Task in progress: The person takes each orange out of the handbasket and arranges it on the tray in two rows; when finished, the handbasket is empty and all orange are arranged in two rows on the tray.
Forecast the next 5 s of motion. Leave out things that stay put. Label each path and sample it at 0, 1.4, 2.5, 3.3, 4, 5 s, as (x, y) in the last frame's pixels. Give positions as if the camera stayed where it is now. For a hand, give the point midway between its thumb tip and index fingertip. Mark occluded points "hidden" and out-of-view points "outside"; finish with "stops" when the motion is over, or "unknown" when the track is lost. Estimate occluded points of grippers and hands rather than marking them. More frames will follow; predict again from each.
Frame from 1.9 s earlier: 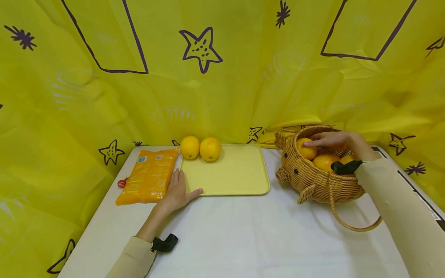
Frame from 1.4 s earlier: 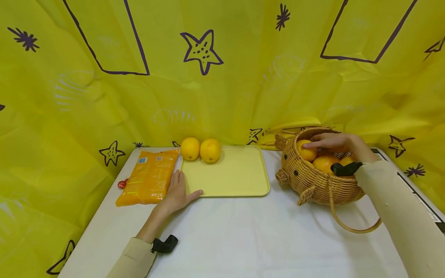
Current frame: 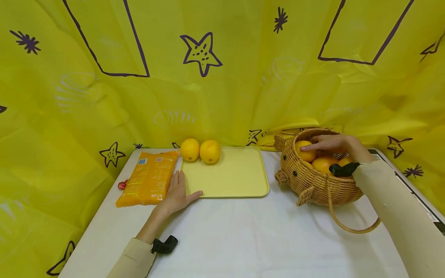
orange: (305, 151) (308, 147) (311, 145) (314, 136) (319, 119) (243, 114)
right hand: (309, 147) (310, 143) (312, 133) (317, 124) (323, 107) (253, 100)

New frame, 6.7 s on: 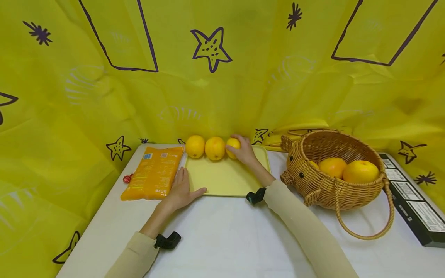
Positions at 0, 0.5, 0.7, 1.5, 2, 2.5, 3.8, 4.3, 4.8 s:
right hand: (232, 141) (235, 140) (236, 139) (246, 147) (291, 165) (340, 132) (311, 140) (306, 146) (305, 151)

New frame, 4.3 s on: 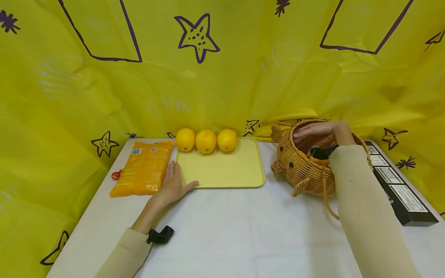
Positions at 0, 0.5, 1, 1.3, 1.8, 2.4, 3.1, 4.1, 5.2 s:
orange: hidden hidden hidden hidden hidden (302, 151) (303, 151) (314, 122) (276, 138)
right hand: (296, 137) (295, 142) (291, 150) (291, 151) (292, 153) (295, 142) (295, 142) (320, 111) (286, 130)

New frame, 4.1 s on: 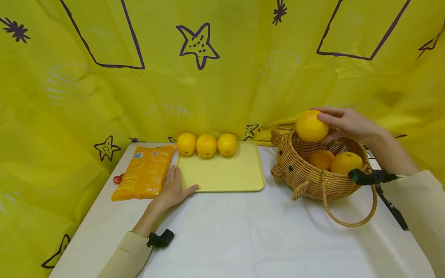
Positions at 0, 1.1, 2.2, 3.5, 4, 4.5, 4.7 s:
orange: (311, 126) (274, 141) (257, 150) (249, 162) (241, 155) (239, 154) (238, 149)
right hand: (317, 115) (284, 133) (267, 144) (255, 153) (248, 146) (245, 141) (242, 138)

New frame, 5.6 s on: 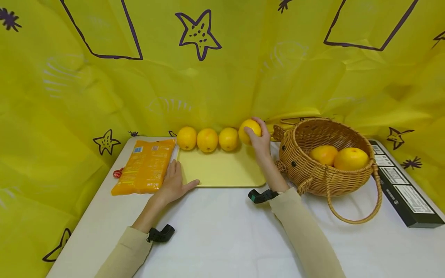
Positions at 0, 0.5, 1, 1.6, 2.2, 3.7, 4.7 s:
right hand: (253, 121) (251, 126) (250, 127) (249, 130) (252, 124) (275, 141) (312, 127)

